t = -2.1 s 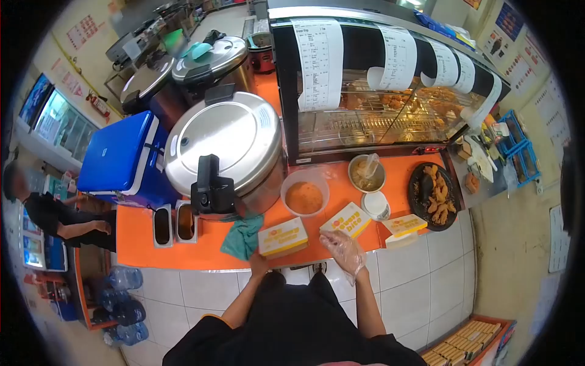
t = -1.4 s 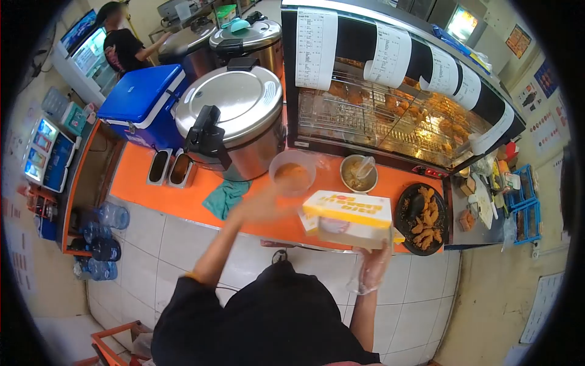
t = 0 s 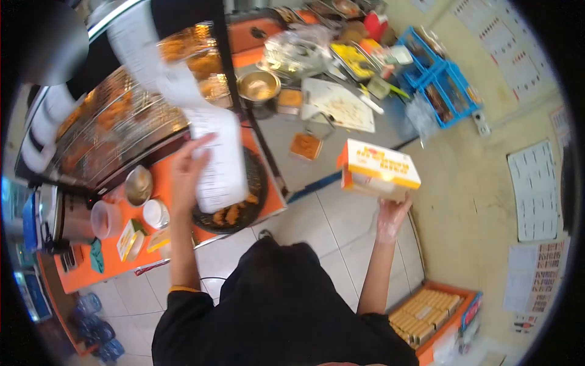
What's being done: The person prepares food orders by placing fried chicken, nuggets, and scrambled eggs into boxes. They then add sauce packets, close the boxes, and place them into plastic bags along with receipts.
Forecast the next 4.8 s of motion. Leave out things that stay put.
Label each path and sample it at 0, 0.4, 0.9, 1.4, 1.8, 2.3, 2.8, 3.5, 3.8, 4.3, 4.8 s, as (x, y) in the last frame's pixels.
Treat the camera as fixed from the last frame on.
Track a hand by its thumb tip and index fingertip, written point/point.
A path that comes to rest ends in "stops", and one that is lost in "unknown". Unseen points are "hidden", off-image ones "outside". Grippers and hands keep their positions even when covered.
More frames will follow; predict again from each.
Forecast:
white and yellow takeout box: (378, 170) (418, 118) (403, 114) stops
long paper receipt: (218, 157) (380, 128) (387, 123) (389, 129) stops
bunch of fried chicken pieces: hidden hidden hidden hidden hidden hidden hidden (200, 174) (200, 174) (200, 174) (212, 171)
left hand: (209, 152)/(209, 132) (381, 130)/(380, 115) (395, 132)/(389, 117) (394, 135)/(390, 123) (387, 148)/(386, 141) (399, 151)/(400, 148) (329, 185)/(328, 180) (235, 271)/(235, 267) (225, 269)/(225, 266) (216, 263)/(217, 259) (216, 255)/(217, 250)
right hand: (409, 192)/(401, 181) (435, 132)/(430, 127) (416, 121)/(414, 121) (420, 129)/(420, 130) (415, 139)/(415, 134) (420, 137)/(418, 133) (308, 131)/(300, 127) (223, 189)/(208, 184) (228, 187)/(219, 178) (222, 181)/(211, 177) (219, 177)/(222, 163)

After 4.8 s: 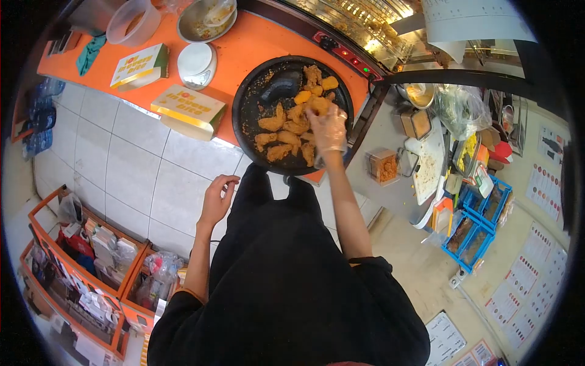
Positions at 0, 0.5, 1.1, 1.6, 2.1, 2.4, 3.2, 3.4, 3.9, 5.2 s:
bunch of fried chicken pieces: (319, 106) (313, 92) (312, 75) (352, 75) (453, 223) (454, 232) (446, 223) stops
gray serving scoop: hidden hidden hidden hidden (467, 160) (467, 160) (470, 158) (471, 152) (482, 149) (493, 166)
left hand: (233, 184)/(238, 180) (223, 177)/(229, 174) (216, 176)/(220, 173) (225, 180)/(230, 176) (410, 218)/(414, 217) (455, 214)/(461, 212) (454, 201)/(456, 192) (441, 216)/(445, 211) (432, 221)/(435, 215) (412, 218)/(412, 213)
right hand: (312, 113)/(329, 103) (313, 119)/(319, 97) (304, 78)/(318, 63) (352, 77)/(342, 69) (452, 220)/(449, 214) (454, 231)/(452, 225) (466, 160)/(469, 150) (467, 155)/(471, 146) (477, 151)/(477, 147) (527, 144)/(527, 136)

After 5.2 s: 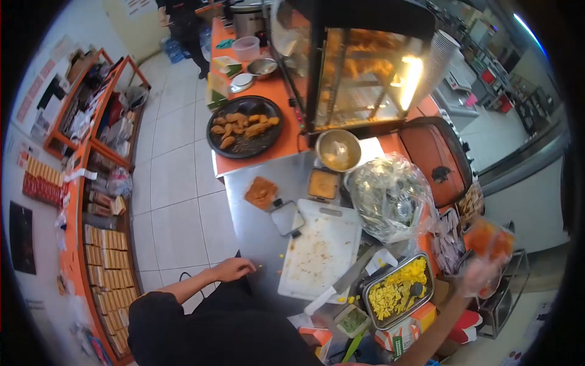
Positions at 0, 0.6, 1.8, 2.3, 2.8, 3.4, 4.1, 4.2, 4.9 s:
long paper receipt: (300, 322) (300, 322) (300, 322) (300, 322) (300, 322) (300, 322) (298, 322) (299, 322) (263, 242)
gray serving scoop: (416, 290) hidden (418, 286) (409, 285) (409, 288) outside (361, 352) (386, 323) (396, 306)
clear container of orange food: (488, 241) (173, 61) hidden hidden hidden hidden hidden hidden hidden
left hand: (250, 271)/(255, 270) (272, 315)/(279, 315) (278, 318)/(284, 315) (277, 323)/(293, 326) (280, 325)/(297, 326) (350, 353)/(350, 344) (285, 325)/(294, 314) (289, 326)/(298, 314) (258, 250)/(264, 230)
right hand: (493, 250)/(496, 240) (171, 62)/(178, 60) (412, 295)/(424, 285) (400, 289)/(417, 285) (399, 288)/(410, 293) outside (348, 356)/(370, 361) (377, 331)/(396, 329) (405, 229)/(411, 218)

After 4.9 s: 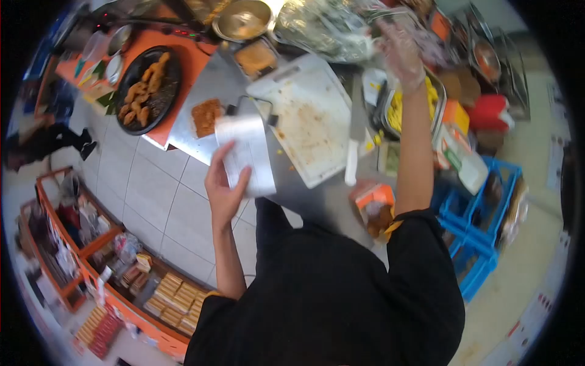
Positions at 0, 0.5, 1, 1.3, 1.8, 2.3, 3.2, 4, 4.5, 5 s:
long paper receipt: (245, 156) (351, 165) (399, 197) (388, 189) (378, 191) (382, 179) (317, 225) (353, 203) (350, 206) (350, 206)
gray serving scoop: (418, 116) (415, 101) stops
dark red sauce packet: hidden hidden hidden hidden hidden (434, 257) (379, 220) (380, 202) (381, 213) (381, 213)
left hand: (247, 169)/(233, 144) (344, 181)/(356, 141) (393, 214)/(413, 175) (385, 209)/(399, 166) (380, 206)/(394, 160) (382, 184)/(390, 147) (319, 221)/(334, 203) (353, 199)/(363, 186) (325, 269)/(325, 257) (331, 292)/(335, 289)
right hand: (375, 33)/(372, 20) (364, 223)/(367, 213) (413, 262)/(416, 265) (421, 251)/(425, 255) (431, 238)/(430, 244) (434, 260)/(434, 261) (318, 247)/(320, 239) (369, 212)/(372, 208) (362, 259)/(376, 245) (358, 244)/(353, 225)

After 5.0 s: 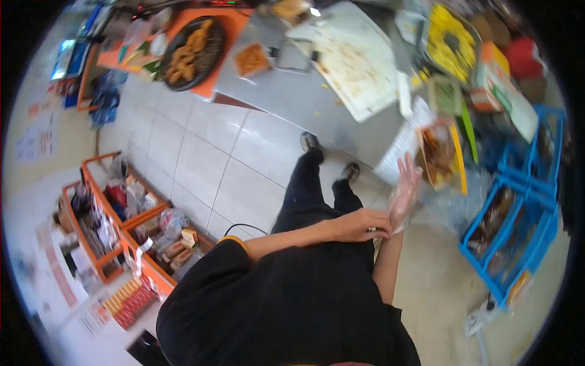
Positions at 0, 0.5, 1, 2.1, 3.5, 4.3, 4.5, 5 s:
white and yellow takeout box: (146, 64) (146, 64) (142, 69) (222, 59) (329, 56) (329, 56) (329, 56) (347, 61)
fried chicken piece: hidden (155, 55) (165, 53) (225, 50) hidden hidden hidden (364, 82)
left hand: (384, 238)/(389, 233) (185, 105)/(183, 96) (132, 64)/(135, 59) (210, 37)/(225, 28) (151, 145)/(153, 141) (155, 112)/(159, 110) (156, 104)/(160, 102) (330, 43)/(345, 31)
right hand: (416, 176)/(408, 157) (208, 95)/(211, 91) (183, 52)/(172, 49) (250, 65)/(251, 49) (187, 58)/(182, 54) (186, 72)/(185, 63) (190, 67)/(191, 60) (195, 69)/(193, 64)

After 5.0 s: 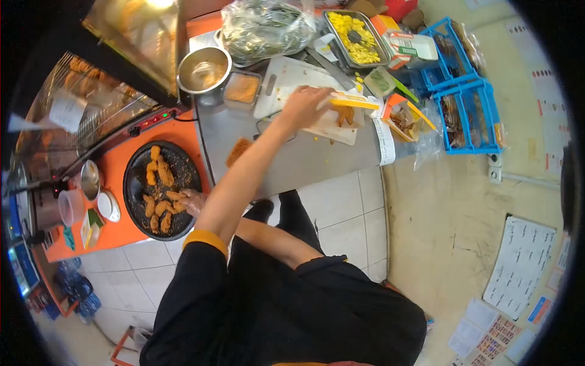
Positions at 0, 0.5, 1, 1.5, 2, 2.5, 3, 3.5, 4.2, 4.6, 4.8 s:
white and yellow takeout box: (340, 112) (339, 112) (343, 111) (339, 105) (338, 104) (301, 120) (301, 120) (342, 106) (336, 100) stops
gray serving scoop: (355, 38) (355, 38) (355, 38) (355, 38) (355, 38) (355, 38) (355, 38) (355, 38) (351, 37) (344, 29) (345, 34)
fried chicken piece: (178, 205) (178, 209) (177, 201) (342, 102) (346, 99) (299, 125) (299, 125) hidden hidden hidden hidden
fried chicken piece: hidden hidden hidden (175, 206) (175, 206) (175, 206) (165, 188) (343, 107) hidden hidden hidden
left hand: (330, 106)/(334, 91) (325, 103)/(327, 92) (329, 98)/(340, 86) (325, 80)/(331, 76) (324, 85)/(330, 81) (277, 188)/(278, 167) (194, 272)/(192, 266) (335, 96)/(339, 78) (360, 59)/(345, 46) (347, 55)/(334, 45) (345, 56)/(334, 45)
right hand: (187, 203)/(179, 200) (184, 206)/(175, 201) (180, 207)/(173, 194) (343, 108)/(345, 98) (345, 105)/(351, 97) (184, 208)/(172, 200) (162, 200)/(157, 180) (344, 114)/(345, 101) (361, 44)/(353, 31) (356, 40)/(344, 24) (359, 44)/(345, 28)

